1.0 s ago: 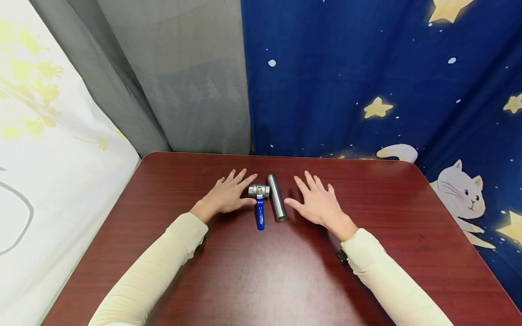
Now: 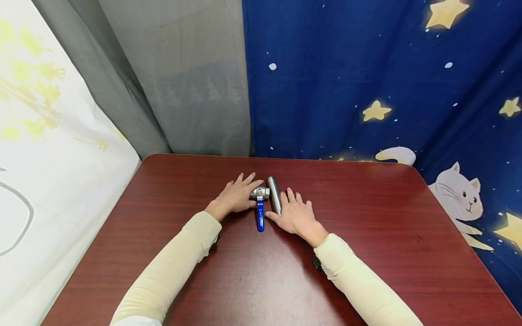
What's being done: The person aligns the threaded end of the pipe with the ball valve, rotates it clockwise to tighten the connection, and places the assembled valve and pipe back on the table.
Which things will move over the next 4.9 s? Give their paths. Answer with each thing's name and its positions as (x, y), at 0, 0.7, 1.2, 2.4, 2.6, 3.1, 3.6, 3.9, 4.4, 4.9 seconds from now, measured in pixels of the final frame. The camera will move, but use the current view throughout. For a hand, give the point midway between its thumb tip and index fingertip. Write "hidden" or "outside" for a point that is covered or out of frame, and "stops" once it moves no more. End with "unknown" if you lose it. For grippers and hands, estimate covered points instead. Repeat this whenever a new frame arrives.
metal ball valve with blue handle: (260, 203) (260, 203) (260, 203) (261, 202) (260, 201) (259, 193) (257, 188) (257, 185) stops
threaded steel pipe: (276, 199) (276, 199) (276, 199) (279, 197) (281, 197) (290, 193) (304, 180) (308, 175) (311, 176) (307, 177)
left hand: (256, 192) (254, 194) (254, 194) (265, 190) (262, 190) (259, 184) (259, 177) (261, 173) (260, 168) (261, 166)
right hand: (270, 202) (271, 203) (272, 202) (277, 204) (280, 202) (288, 197) (304, 185) (311, 182) stops

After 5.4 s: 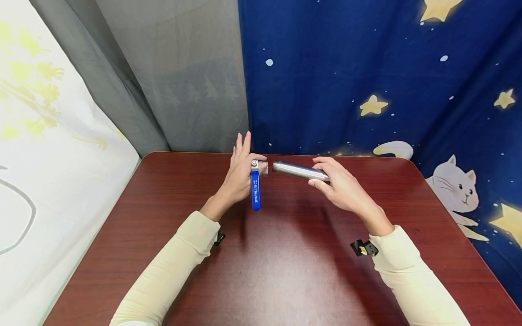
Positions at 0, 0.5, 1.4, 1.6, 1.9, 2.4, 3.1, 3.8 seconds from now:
metal ball valve with blue handle: (255, 177) (255, 176) (249, 175) (248, 175) (246, 172) (245, 171) (248, 171) hidden
threaded steel pipe: (302, 171) (298, 173) (295, 170) (293, 170) (291, 167) stops
left hand: (261, 162) (262, 162) (256, 161) (254, 161) (253, 159) stops
right hand: (307, 176) (304, 178) (303, 170) (306, 171) (308, 170) (306, 167) (309, 164) (310, 157)

